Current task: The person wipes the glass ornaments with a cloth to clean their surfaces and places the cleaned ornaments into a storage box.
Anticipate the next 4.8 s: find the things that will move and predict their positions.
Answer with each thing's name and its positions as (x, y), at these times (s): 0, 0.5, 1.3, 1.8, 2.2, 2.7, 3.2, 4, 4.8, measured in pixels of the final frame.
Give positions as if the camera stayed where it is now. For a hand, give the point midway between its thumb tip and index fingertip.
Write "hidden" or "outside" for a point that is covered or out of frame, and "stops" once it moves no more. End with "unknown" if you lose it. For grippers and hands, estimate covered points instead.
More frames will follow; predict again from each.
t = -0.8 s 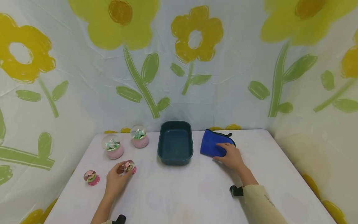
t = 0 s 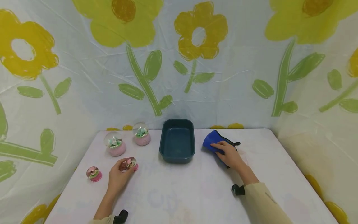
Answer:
small pink snow globe: (132, 164) (132, 164) (134, 163) (142, 159) (152, 156) (164, 154) (176, 155) (180, 160) (181, 158)
blue cleaning cloth: (219, 145) (218, 149) (219, 147) (213, 150) (209, 152) (203, 154) (198, 154) (194, 160) (193, 158)
left hand: (137, 163) (137, 163) (140, 162) (147, 158) (158, 155) (171, 153) (183, 154) (188, 161) (186, 160)
right hand: (219, 149) (219, 149) (223, 144) (218, 145) (213, 148) (206, 149) (201, 150) (194, 156) (196, 149)

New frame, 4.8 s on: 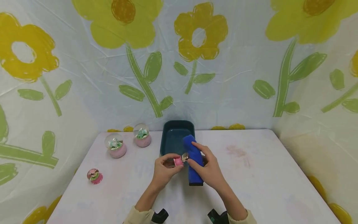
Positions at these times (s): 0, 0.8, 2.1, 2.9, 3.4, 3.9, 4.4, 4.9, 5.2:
small pink snow globe: (182, 159) (180, 160) (177, 164) (177, 164) (177, 161) (175, 163) (178, 164) stops
blue cleaning cloth: (194, 160) (189, 161) (185, 170) (182, 168) (184, 165) (182, 168) (185, 167) stops
right hand: (197, 150) (196, 156) (188, 162) (185, 158) (186, 157) (184, 161) (186, 158) (187, 154) (188, 152)

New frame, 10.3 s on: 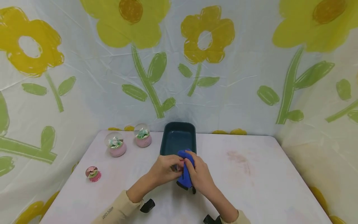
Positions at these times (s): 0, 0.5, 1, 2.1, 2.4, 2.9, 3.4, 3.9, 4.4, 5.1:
small pink snow globe: (179, 167) (179, 165) (180, 164) (175, 160) (177, 161) (179, 165) (181, 165) (178, 164) (182, 163) (178, 166)
left hand: (189, 169) (185, 166) (187, 167) (179, 158) (182, 160) (187, 166) (189, 166) (187, 163) (192, 163) (186, 166)
right hand: (190, 156) (191, 157) (191, 155) (201, 154) (198, 155) (194, 157) (195, 156) (189, 159) (195, 155) (188, 159)

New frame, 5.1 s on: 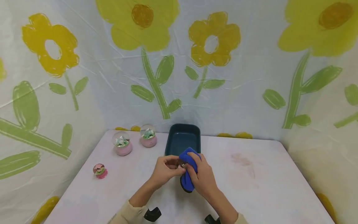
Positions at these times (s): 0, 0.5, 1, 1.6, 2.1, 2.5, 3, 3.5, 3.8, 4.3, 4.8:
small pink snow globe: (182, 165) (184, 168) (182, 169) (185, 172) (185, 175) (190, 171) (183, 171) (184, 170) (184, 172) (189, 163) (187, 146)
blue cleaning cloth: (189, 168) (191, 172) (188, 171) (192, 176) (192, 174) (196, 175) (189, 172) (191, 173) (190, 173) (199, 168) (213, 172)
left hand: (190, 165) (193, 169) (191, 168) (193, 173) (194, 171) (197, 172) (191, 168) (192, 170) (192, 170) (195, 162) (192, 147)
right hand: (192, 159) (196, 159) (192, 163) (198, 162) (196, 168) (202, 161) (193, 164) (196, 161) (194, 166) (211, 157) (227, 161)

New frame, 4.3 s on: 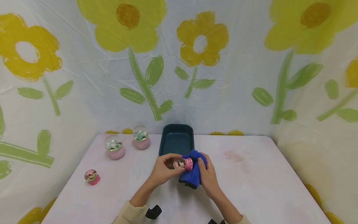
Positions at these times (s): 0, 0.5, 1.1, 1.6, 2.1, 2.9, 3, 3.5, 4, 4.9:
small pink snow globe: (183, 164) (180, 147) (182, 135) (184, 133) (184, 131) (184, 134) stops
blue cleaning cloth: (193, 169) (206, 171) (214, 173) (216, 170) (215, 169) (215, 168) (215, 168) (215, 169) (210, 170) (202, 176)
left hand: (188, 163) (186, 148) (188, 133) (191, 130) (191, 129) (191, 132) (191, 132) (190, 131) (176, 132) (111, 168)
right hand: (204, 156) (219, 160) (226, 159) (227, 156) (227, 154) (226, 154) (226, 155) (226, 155) (221, 156) (212, 161)

